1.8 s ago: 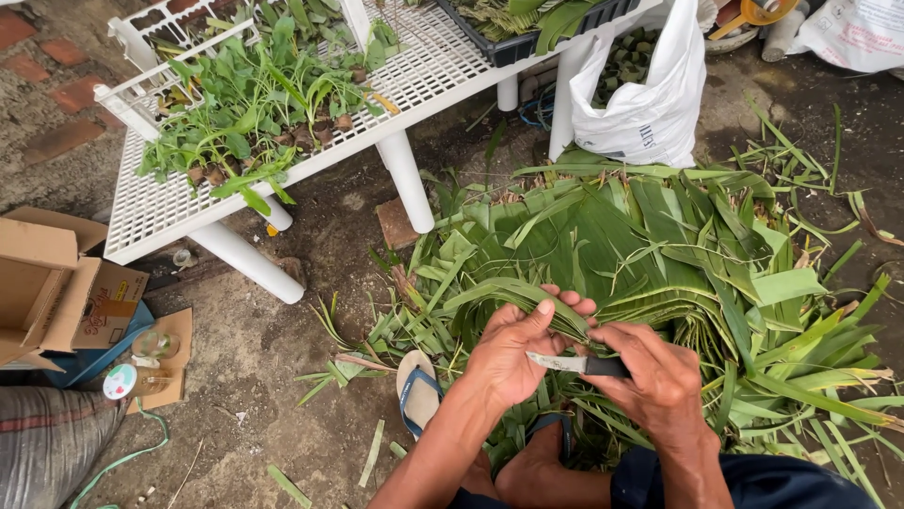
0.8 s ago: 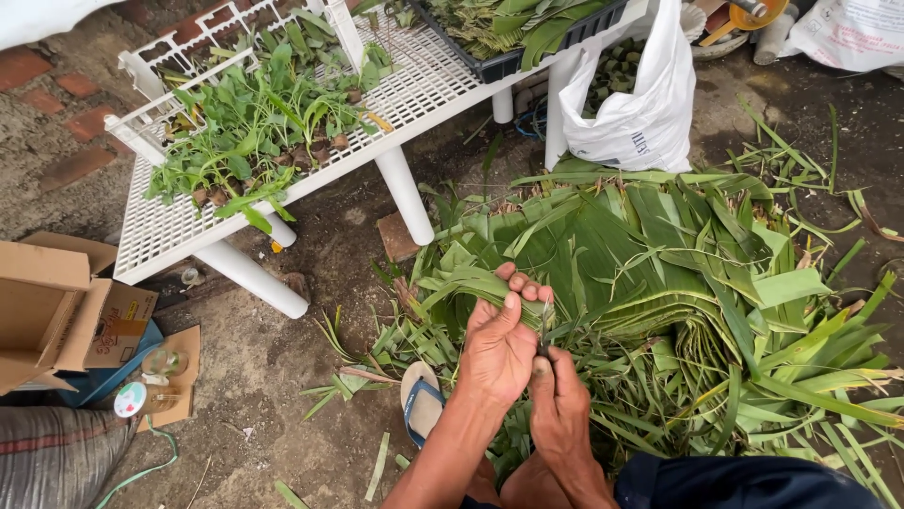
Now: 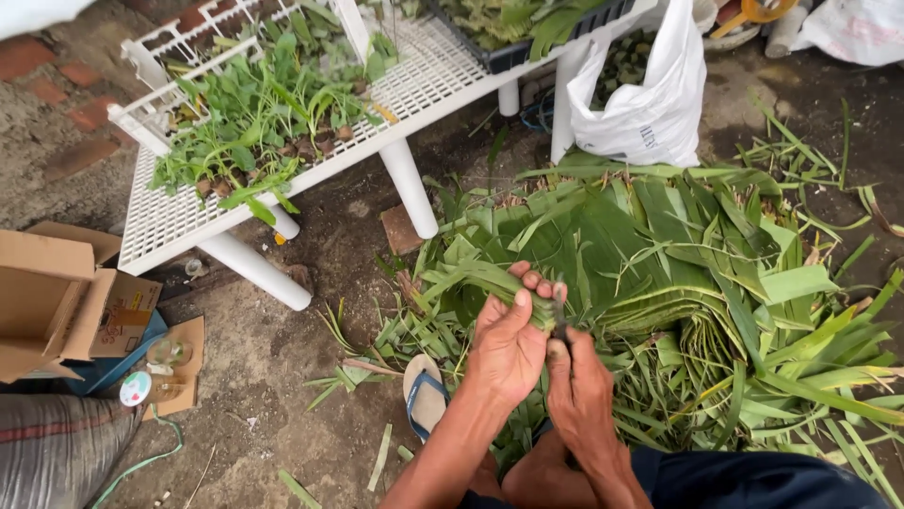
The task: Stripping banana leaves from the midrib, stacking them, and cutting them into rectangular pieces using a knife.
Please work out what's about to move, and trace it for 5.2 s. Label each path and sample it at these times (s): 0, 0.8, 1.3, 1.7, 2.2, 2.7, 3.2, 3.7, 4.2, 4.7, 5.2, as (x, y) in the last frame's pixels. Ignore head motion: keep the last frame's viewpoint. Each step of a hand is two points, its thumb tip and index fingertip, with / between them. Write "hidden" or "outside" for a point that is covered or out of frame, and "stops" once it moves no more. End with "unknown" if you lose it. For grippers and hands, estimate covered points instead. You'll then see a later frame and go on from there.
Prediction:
black-handled knife: (559, 331) (587, 344) (567, 338) (559, 337) (605, 326) (595, 329) (566, 344) (522, 347) (471, 294) (456, 298) (483, 308)
bundle of banana leaf strips: (493, 280) (487, 282) (486, 284) (488, 283) (505, 283) (507, 287) (495, 295) (449, 314) (366, 287) (386, 260) (391, 263)
left hand: (524, 297)/(523, 268) (516, 296)/(517, 270) (515, 298)/(516, 271) (521, 300)/(520, 275) (547, 321)/(541, 276) (546, 331)/(547, 289) (495, 296)/(508, 281) (440, 308)/(448, 300) (395, 299)/(373, 260) (404, 263)/(391, 238) (409, 267)/(402, 240)
right hand: (552, 350)/(552, 333) (577, 359)/(576, 337) (559, 358)/(560, 338) (558, 359)/(559, 335) (593, 334)/(567, 356) (572, 347)/(568, 357) (545, 350)/(534, 356) (497, 367)/(495, 363) (457, 315)/(453, 330) (454, 316)/(453, 303) (477, 319)/(473, 307)

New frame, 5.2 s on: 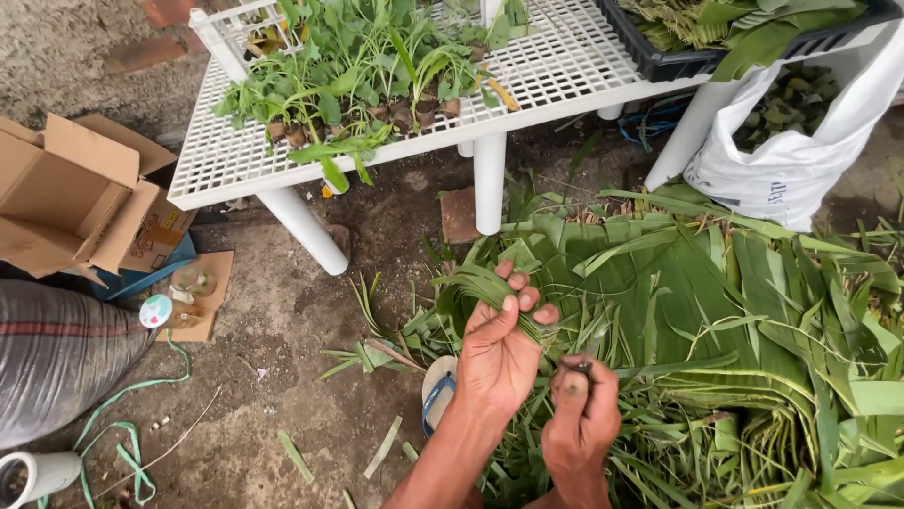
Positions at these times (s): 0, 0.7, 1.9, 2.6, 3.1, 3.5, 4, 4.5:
black-handled knife: (579, 368) (619, 369) (647, 400) (675, 352) (625, 375) (646, 388) (702, 440) (828, 355)
bundle of banana leaf strips: (489, 288) (507, 297) (554, 336) (579, 363) (586, 385) (545, 371) (658, 381) (808, 309)
left hand: (513, 303)/(506, 262) (536, 337)/(529, 276) (570, 385)/(571, 369) (584, 408)/(586, 404) (579, 409)/(578, 420) (558, 372)/(558, 371) (662, 397)/(673, 404) (841, 302)/(775, 301)
right hand: (570, 380)/(567, 362) (595, 370)/(571, 373) (593, 402)/(608, 384) (638, 355)/(655, 344) (581, 388)/(601, 377) (653, 399)/(624, 386) (725, 432)/(674, 410) (852, 342)/(831, 298)

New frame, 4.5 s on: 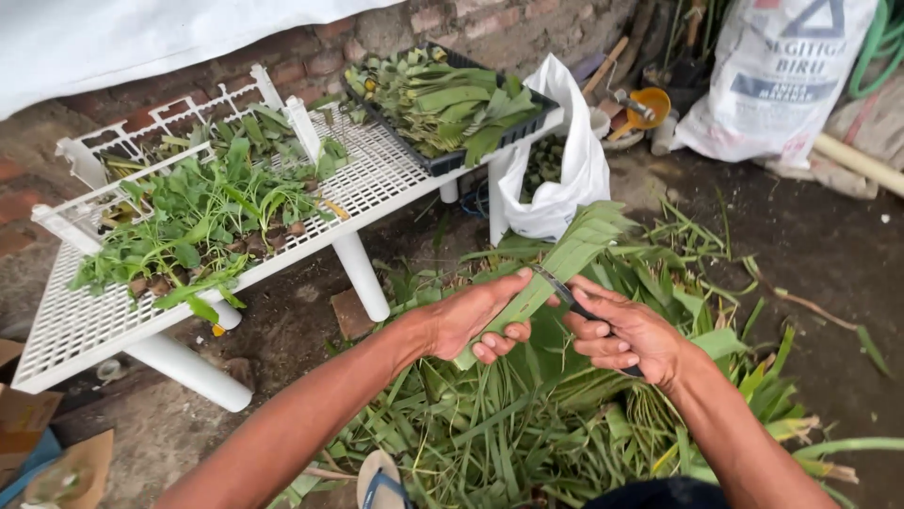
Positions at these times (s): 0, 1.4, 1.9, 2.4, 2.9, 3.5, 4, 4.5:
black-handled knife: (576, 305) (561, 298) (552, 298) stops
bundle of banana leaf strips: (547, 280) (535, 281) (527, 281) (520, 285) stops
left hand: (534, 268)/(535, 283) (527, 287)/(530, 309) (510, 279)/(520, 313) (511, 297)/(517, 314) (496, 270)/(515, 312) (502, 277)/(513, 313) (503, 281)/(514, 314) (494, 268)/(520, 311)
right hand: (584, 292)/(562, 269) (567, 289)/(551, 269) (557, 287)/(544, 271) (550, 291)/(537, 275) stops

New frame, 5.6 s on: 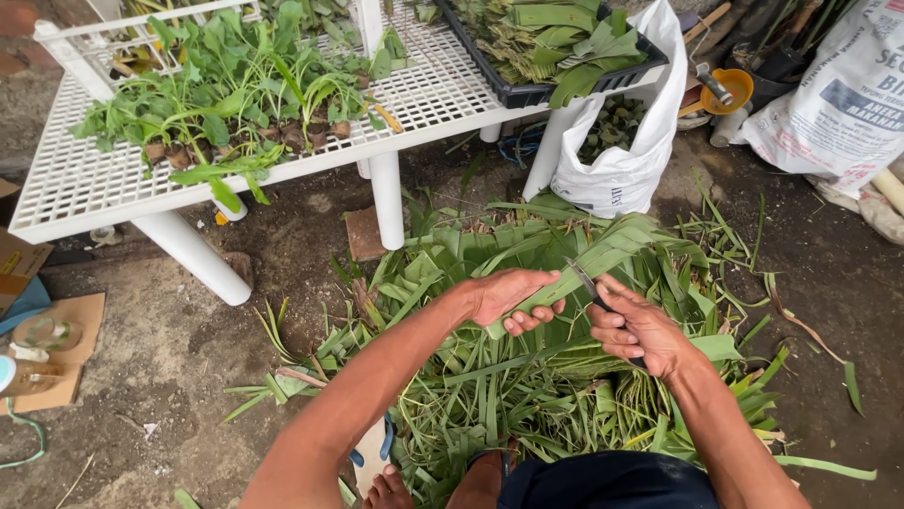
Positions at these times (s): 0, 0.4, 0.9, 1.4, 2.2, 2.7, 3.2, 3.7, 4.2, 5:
black-handled knife: (597, 298) (595, 299) (593, 298) (592, 300) (585, 298) (584, 296) (573, 323) (570, 335) (612, 302) (594, 325)
bundle of banana leaf strips: (572, 276) (577, 273) (575, 272) (567, 277) (574, 273) (531, 325) (512, 360) (514, 370) (523, 385) (566, 341)
left hand: (557, 270)/(558, 308) (559, 273)/(556, 308) (547, 254)/(555, 306) (548, 252)/(553, 306) (541, 236)/(566, 311) (575, 304)/(549, 293) (568, 348)/(544, 322) (567, 371)/(550, 344) (566, 362)/(530, 338) (566, 297)/(573, 296)
right hand: (605, 288)/(591, 266) (605, 290)/(589, 269) (604, 292)/(590, 270) (600, 288)/(586, 268) (591, 300)/(573, 299) (588, 307)/(580, 274) (588, 336)/(571, 331) (590, 349)/(571, 346) (613, 317)/(603, 316) (559, 345)/(567, 350)

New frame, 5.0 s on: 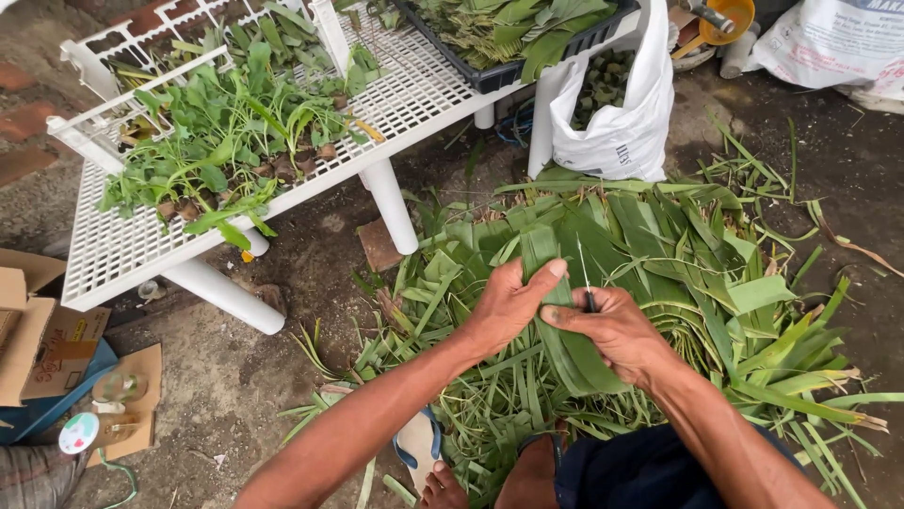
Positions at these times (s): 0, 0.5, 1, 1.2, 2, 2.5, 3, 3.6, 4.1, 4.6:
black-handled knife: (589, 294) (682, 293) (636, 275) (614, 285) (606, 276) (617, 288) (674, 286) (650, 285) stops
bundle of banana leaf strips: (562, 314) (648, 305) (604, 276) (588, 272) (581, 283) (592, 298) (596, 273) (571, 243) (558, 225) (565, 219)
left hand: (554, 271)/(562, 270) (453, 391)/(439, 317) (481, 57)/(471, 48) outside (542, 180)/(533, 211) (595, 276)/(600, 243) (608, 270)/(627, 267) (519, 204)/(602, 216) (544, 192)/(584, 196) (564, 210)/(589, 198)
right hand: (557, 319)/(567, 323) (637, 314)/(638, 313) (594, 281)/(616, 302) (577, 291)/(596, 309) (567, 286)/(574, 297) (576, 301)/(586, 304) (661, 276)/(611, 288) (602, 295)/(593, 280) stops

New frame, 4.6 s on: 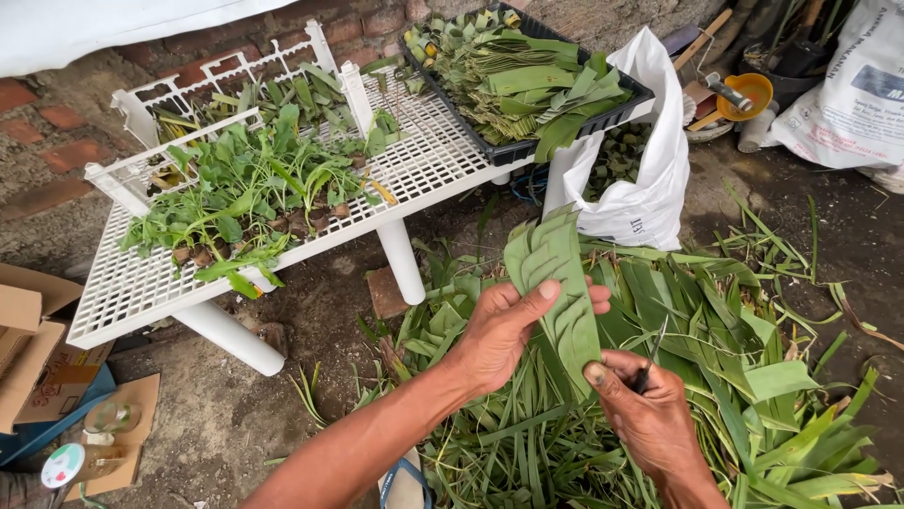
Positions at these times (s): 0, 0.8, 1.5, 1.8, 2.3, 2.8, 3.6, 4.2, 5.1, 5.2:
black-handled knife: (646, 369) (632, 368) (610, 361) (613, 360) (585, 365) (594, 385) (581, 383) (574, 383) (610, 377) (606, 371)
bundle of banana leaf strips: (561, 297) (569, 298) (538, 292) (540, 296) (524, 292) (524, 293) (521, 304) (536, 318) (538, 317) (527, 308)
left hand: (555, 296)/(582, 284) (568, 296)/(585, 287) (565, 268)/(573, 277) (567, 281)/(578, 272) (524, 240)/(543, 255) (540, 258)/(544, 266) (510, 243)/(535, 267) (524, 255)/(545, 279) (520, 260)/(552, 279) (511, 259)/(540, 275)
right hand: (599, 376)/(593, 360) (585, 376)/(590, 336) (565, 366)/(557, 355) (566, 368)/(567, 362) (589, 376)/(566, 373) (554, 379)/(564, 352) (577, 405)/(564, 355) (575, 395)/(566, 389) (623, 387)/(592, 378) (605, 377)/(582, 369)

